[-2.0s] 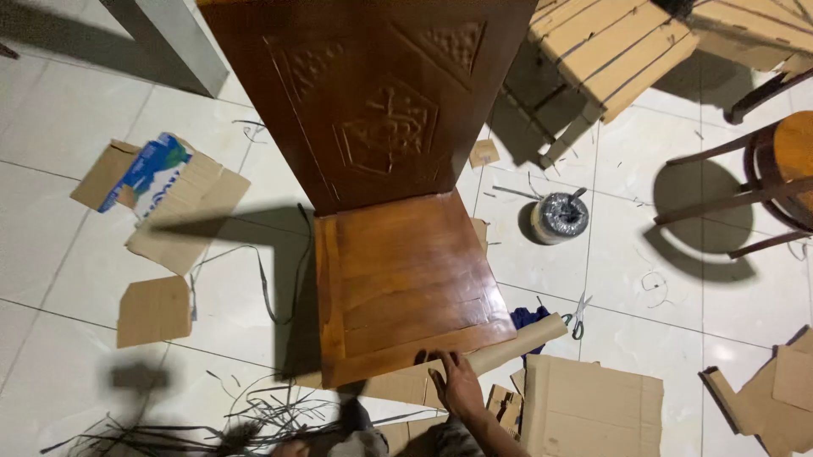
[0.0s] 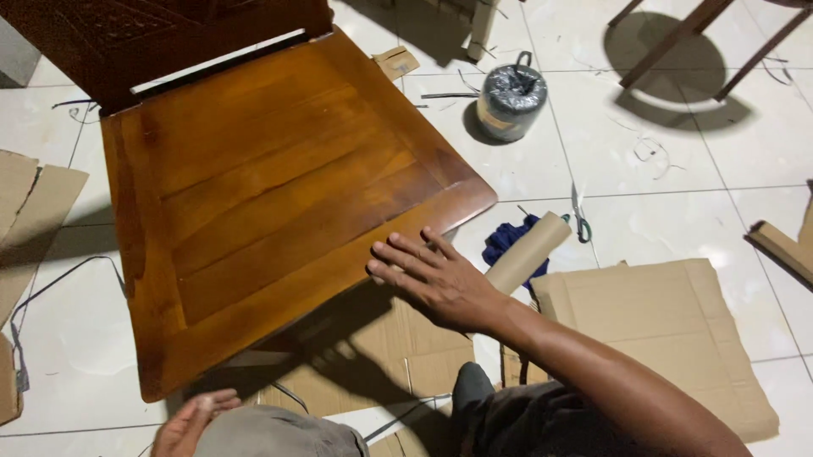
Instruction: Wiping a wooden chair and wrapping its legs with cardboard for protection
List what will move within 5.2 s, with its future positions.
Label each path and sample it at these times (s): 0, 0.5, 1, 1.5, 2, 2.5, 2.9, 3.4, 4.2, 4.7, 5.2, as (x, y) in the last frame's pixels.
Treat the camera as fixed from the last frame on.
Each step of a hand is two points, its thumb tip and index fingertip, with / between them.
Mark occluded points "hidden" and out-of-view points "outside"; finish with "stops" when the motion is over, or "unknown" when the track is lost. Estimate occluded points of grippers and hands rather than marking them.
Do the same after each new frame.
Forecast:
dark blue cloth: (511, 245) (511, 245) (511, 245) (511, 245) (528, 250) (526, 251) (533, 258) (461, 268) (400, 194) (297, 250) (426, 183)
curled corrugated cardboard strip: (518, 263) (518, 263) (518, 265) (523, 259) (536, 275) (518, 301) stops
left hand: (203, 405)/(224, 391) (420, 352)/(424, 334) (458, 308)/(461, 296) (455, 270)/(452, 283) (461, 284)/(455, 278) (465, 304)/(469, 284) (526, 306)/(492, 240) (460, 317)/(452, 279) (253, 299)/(225, 249) (245, 289)/(231, 250) (234, 289)/(227, 252)
right hand: (401, 291)/(373, 263) (464, 250)/(450, 219) (505, 286)/(510, 274) (504, 271)/(506, 275) (526, 266)/(523, 238) (527, 243)/(539, 237) (550, 249)/(540, 243) (469, 291)/(474, 244) (377, 211)/(380, 171) (286, 278)/(269, 233) (404, 199)/(407, 157)

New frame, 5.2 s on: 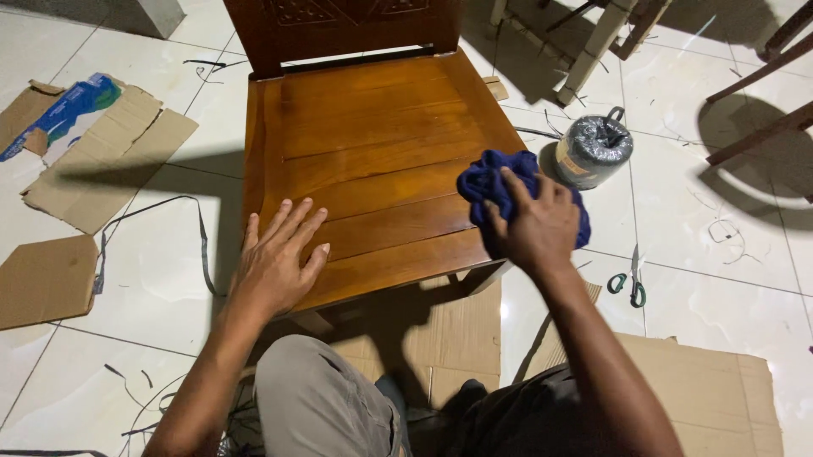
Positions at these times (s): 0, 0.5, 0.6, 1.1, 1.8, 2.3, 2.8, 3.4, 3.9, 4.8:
dark blue cloth: (514, 197) (386, 228) (408, 226) (456, 200) (494, 161) (425, 116) (319, 187) (339, 107) (264, 187) (443, 228)
left hand: (322, 246)/(323, 213) (321, 246)/(318, 213) (321, 245)/(318, 214) (320, 235)/(315, 207) (322, 236)/(322, 209) (311, 223)/(303, 189) (288, 206)/(268, 162) (281, 202)/(247, 159) (212, 197)/(194, 173) (281, 222)/(239, 193)
right hand: (490, 206)/(503, 169) (370, 254)/(369, 214) (402, 244)/(401, 208) (435, 215)/(444, 183) (472, 168)/(484, 135) (404, 130)/(410, 98) (313, 213)/(299, 181) (322, 128)/(318, 94) (252, 215)/(237, 184) (428, 251)/(434, 218)

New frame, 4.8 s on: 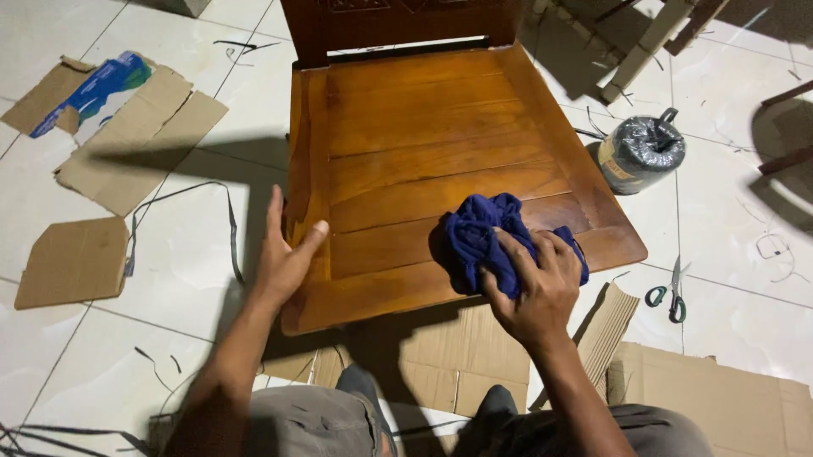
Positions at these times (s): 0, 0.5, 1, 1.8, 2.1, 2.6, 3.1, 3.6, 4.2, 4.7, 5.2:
carved wooden chair: (432, 146) (445, 144) (434, 159) (442, 138) (449, 124) (459, 128) stops
dark blue cloth: (502, 244) (509, 240) (507, 256) (517, 220) (534, 185) (566, 172) (504, 221) (543, 149) (438, 176) (543, 92) (513, 47)
left hand: (326, 226)/(281, 191) (318, 222)/(319, 208) (319, 251)/(318, 236) (356, 209)/(335, 207) (379, 202)/(365, 199) (428, 232)/(412, 228) (427, 217)/(373, 193) (412, 187)/(388, 153) (402, 179)/(384, 150) (443, 193)/(421, 160) (414, 143)/(401, 122)
right hand: (484, 268)/(494, 233) (487, 263)/(497, 229) (486, 281)/(496, 247) (500, 233)/(508, 208) (526, 195)/(533, 174) (565, 176)/(570, 157) (495, 253)/(490, 208) (514, 174)/(526, 129) (433, 206)/(418, 156) (528, 117)/(533, 72) (496, 60)/(510, 24)

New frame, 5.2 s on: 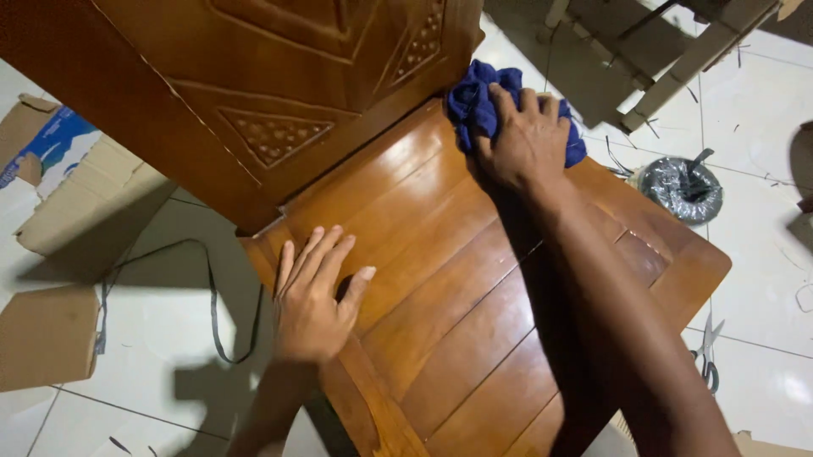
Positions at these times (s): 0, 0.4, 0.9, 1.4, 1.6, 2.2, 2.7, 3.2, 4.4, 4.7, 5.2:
carved wooden chair: (432, 235) (428, 230) (430, 258) (446, 247) (445, 243) (441, 248) (445, 257) (424, 250) (394, 242) (411, 229) (423, 210)
dark blue cloth: (502, 114) (394, 184) (323, 255) (532, 241) (617, 247) (554, 291) (476, 274) (444, 243) (360, 236) (304, 124) (272, 147)
left hand: (369, 274)/(351, 240) (320, 262)/(302, 228) (292, 308)/(270, 242) (399, 297)/(388, 244) (401, 301)/(389, 246) (404, 302)/(395, 251) (396, 304)/(379, 253) (387, 303)/(374, 255) (277, 265)/(287, 246) (258, 247)/(250, 232) (283, 237)/(253, 213)
right hand: (480, 131)/(497, 83) (375, 223)/(371, 169) (294, 299)/(279, 258) (514, 282)/(519, 223) (586, 276)/(607, 220) (508, 322)/(535, 261) (452, 316)/(452, 251) (430, 282)/(427, 233) (356, 266)/(351, 218) (288, 172)/(305, 106) (264, 176)/(252, 133)

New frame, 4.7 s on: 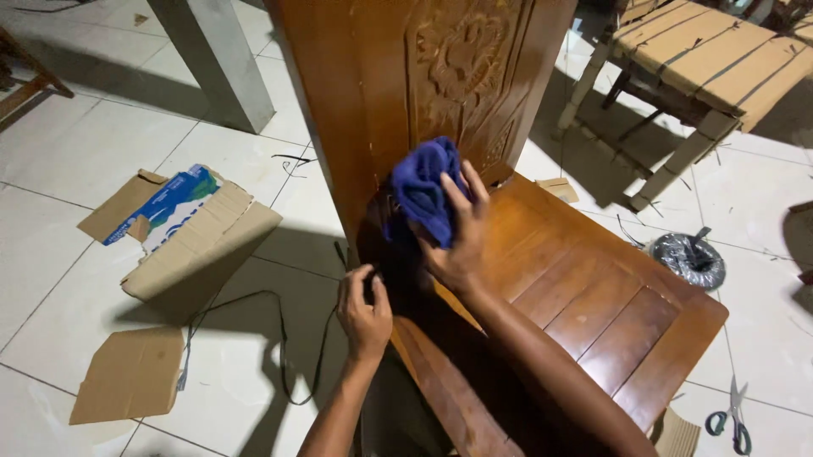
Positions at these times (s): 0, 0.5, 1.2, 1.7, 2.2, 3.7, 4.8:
carved wooden chair: (489, 267) (482, 259) (479, 259) (479, 258) (480, 258) (478, 258) (472, 253)
dark blue cloth: (429, 193) (399, 208) (481, 174) (468, 160) (475, 133) (428, 192) (372, 190)
left hand: (375, 280)/(370, 269) (371, 280)/(350, 261) (373, 267)/(354, 262) (378, 267)/(359, 269) (379, 267)/(360, 271) (375, 267)/(352, 261) (372, 282)/(349, 279)
right hand: (410, 224)/(436, 182) (389, 228)/(392, 199) (478, 172)/(513, 155) (452, 174)/(472, 142) (464, 163)/(487, 103) (411, 208)/(444, 163) (346, 208)/(341, 189)

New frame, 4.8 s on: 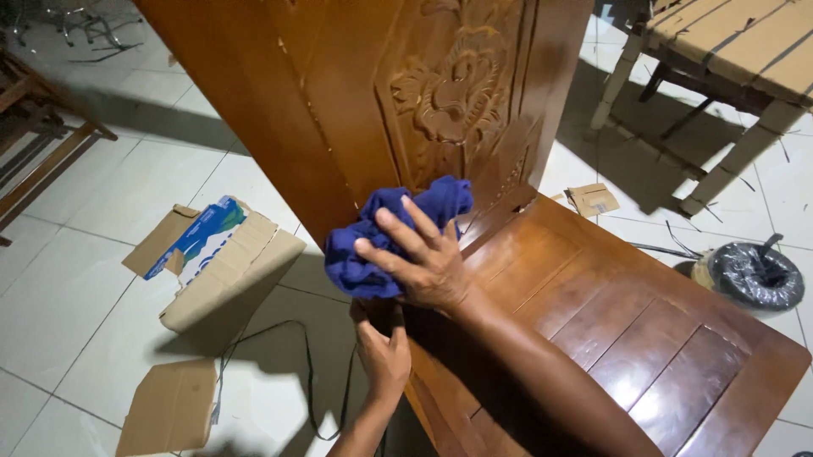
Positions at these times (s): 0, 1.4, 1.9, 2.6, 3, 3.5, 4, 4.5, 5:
carved wooden chair: (508, 286) (498, 286) (495, 275) (499, 276) (499, 276) (499, 279) (507, 283) (513, 291) (515, 298)
dark blue cloth: (391, 236) (324, 105) (401, 84) (500, 57) outside (486, 166) (533, 195) (486, 271) (443, 340)
left hand: (400, 321)/(376, 317) (383, 293)/(355, 272) (383, 292)/(376, 288) (381, 291)/(374, 294) (382, 293)/(376, 318) (377, 291)/(374, 294) (382, 297)/(380, 305) (380, 296)/(371, 292) (378, 304)/(367, 301)
right hand: (364, 257)/(357, 241) (288, 148)/(285, 97) unknown

